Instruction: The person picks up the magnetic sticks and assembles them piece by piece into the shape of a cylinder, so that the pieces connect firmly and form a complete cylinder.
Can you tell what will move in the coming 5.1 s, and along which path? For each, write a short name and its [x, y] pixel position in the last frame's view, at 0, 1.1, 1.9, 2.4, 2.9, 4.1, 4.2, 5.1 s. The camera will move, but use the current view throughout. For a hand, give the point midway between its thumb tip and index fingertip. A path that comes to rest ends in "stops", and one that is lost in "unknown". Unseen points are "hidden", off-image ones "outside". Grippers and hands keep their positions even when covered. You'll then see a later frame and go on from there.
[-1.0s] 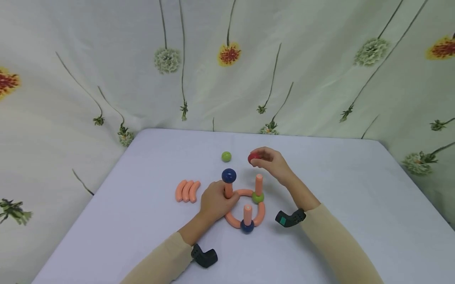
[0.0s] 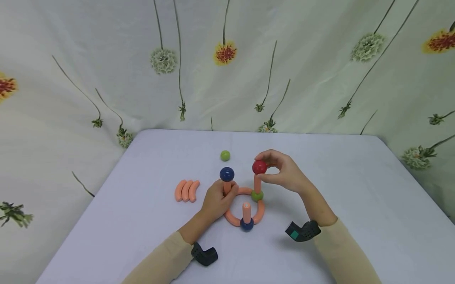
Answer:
curved peach magnetic stick: [193, 191] [193, 191] [193, 191] [193, 191] [193, 191] [206, 177] [209, 172] [243, 160]
left hand: [228, 189] [226, 191] [229, 190] [228, 190] [224, 196] [200, 179] [203, 173] [237, 161]
right hand: [247, 168] [249, 171] [245, 179] [243, 194] stops

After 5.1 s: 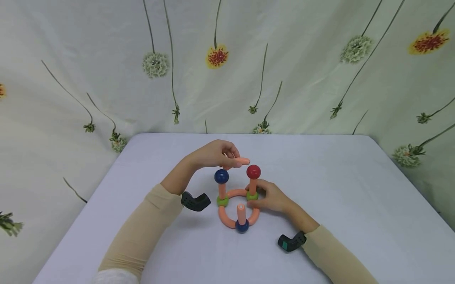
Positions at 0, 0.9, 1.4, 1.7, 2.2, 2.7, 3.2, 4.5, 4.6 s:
red magnetic ball: [254, 172] [254, 172] [254, 172] [254, 172] [254, 172] [254, 167] [250, 163] [243, 165] [243, 166]
curved peach magnetic stick: [237, 162] [237, 163] [237, 164] [236, 164] [236, 164] [236, 162] [232, 166] [232, 177] [232, 178]
magnetic ring frame with posts and balls: [239, 205] [239, 205] [239, 205] [239, 205] [239, 205] [240, 204] [243, 203] [249, 205] [249, 205]
left hand: [231, 163] [231, 164] [231, 164] [224, 156] [211, 193] [216, 200] [218, 210] [222, 200] [223, 198]
right hand: [238, 196] [238, 196] [238, 195] [238, 196] [239, 196] [244, 192] stops

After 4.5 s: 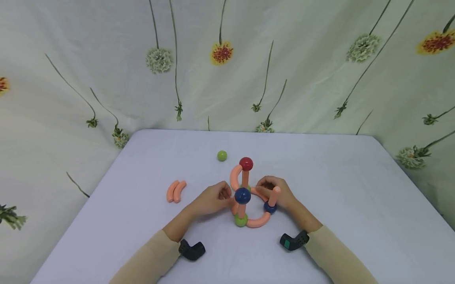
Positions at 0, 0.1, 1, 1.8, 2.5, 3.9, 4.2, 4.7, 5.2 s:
red magnetic ball: [246, 164] [246, 165] [235, 168] [226, 175] stops
green magnetic ball: [222, 156] [222, 156] [222, 156] [222, 156] [222, 156] [257, 166] [262, 181] [261, 191] [262, 189]
curved peach magnetic stick: [235, 176] [235, 177] [221, 180] [213, 191] stops
magnetic ring frame with posts and balls: [251, 204] [251, 204] [241, 208] [238, 210] stops
right hand: [248, 187] [246, 189] [240, 194] [242, 180] [224, 157] [241, 168] [248, 182] [247, 196] [248, 192]

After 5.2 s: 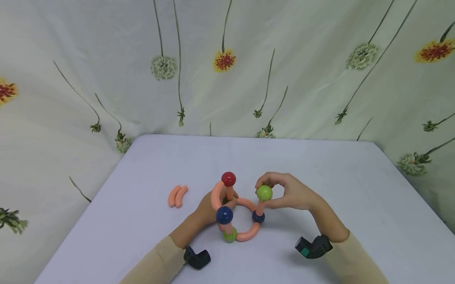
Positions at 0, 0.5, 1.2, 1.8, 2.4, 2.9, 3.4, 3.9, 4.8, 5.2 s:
curved peach magnetic stick: [173, 196] [173, 196] [174, 194] [175, 193] [179, 177] [213, 161] [245, 162] [245, 162] [254, 176] [254, 177]
left hand: [227, 199] [226, 201] [198, 187] [167, 195] [174, 178] [207, 162] [237, 165] [237, 165] [245, 180] [246, 181]
right hand: [250, 197] [250, 198] [248, 204] [251, 210] [247, 215] stops

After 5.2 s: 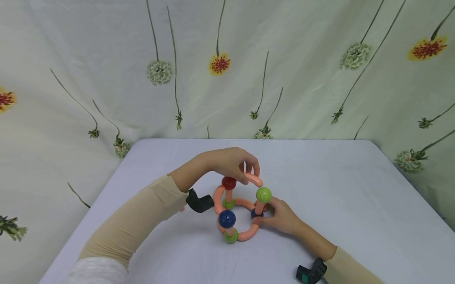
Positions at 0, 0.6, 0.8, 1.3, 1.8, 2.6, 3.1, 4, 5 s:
green magnetic ball: [264, 195] [264, 195] [264, 195] [268, 181] [269, 179] [263, 177] [263, 175] [262, 175] [259, 175]
curved peach magnetic stick: [218, 198] [218, 198] [218, 198] [229, 200] [235, 208] [228, 195] [228, 195] [229, 196] [236, 207]
curved peach magnetic stick: [251, 177] [250, 179] [250, 179] [249, 172] [250, 173] [245, 167] [245, 166] [245, 166] [240, 171]
magnetic ring frame with posts and balls: [240, 216] [240, 216] [240, 216] [244, 210] [246, 211] [244, 207] [245, 206] [245, 206] [245, 211]
left hand: [242, 181] [235, 174] [216, 175] [222, 202] [223, 204] [223, 199] [223, 199] [201, 192] [215, 205]
right hand: [245, 214] [245, 214] [246, 214] [251, 203] [252, 201] [252, 201] [253, 201] [254, 200] [254, 209]

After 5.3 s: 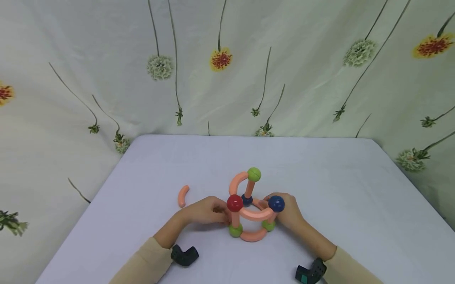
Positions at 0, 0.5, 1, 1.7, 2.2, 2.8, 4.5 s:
red magnetic ball: [235, 204] [232, 216] [229, 200] [257, 187] [266, 179] [268, 178] [275, 176]
green magnetic ball: [254, 174] [242, 180] [225, 168] [224, 173] [229, 177] [231, 179] [240, 184]
curved peach magnetic stick: [256, 215] [255, 223] [251, 199] [263, 172] [263, 165] [263, 164] [260, 167]
curved peach magnetic stick: [237, 181] [227, 193] [218, 182] [237, 185] [247, 185] [251, 186] [261, 188]
magnetic ring frame with posts and balls: [251, 215] [245, 220] [238, 204] [241, 195] [244, 192] [245, 191] [251, 196]
left hand: [221, 218] [230, 203] [216, 197] [219, 199] [223, 200] [223, 201] [232, 208]
right hand: [252, 203] [248, 205] [254, 197] [245, 208] [249, 201] [250, 181] [237, 179]

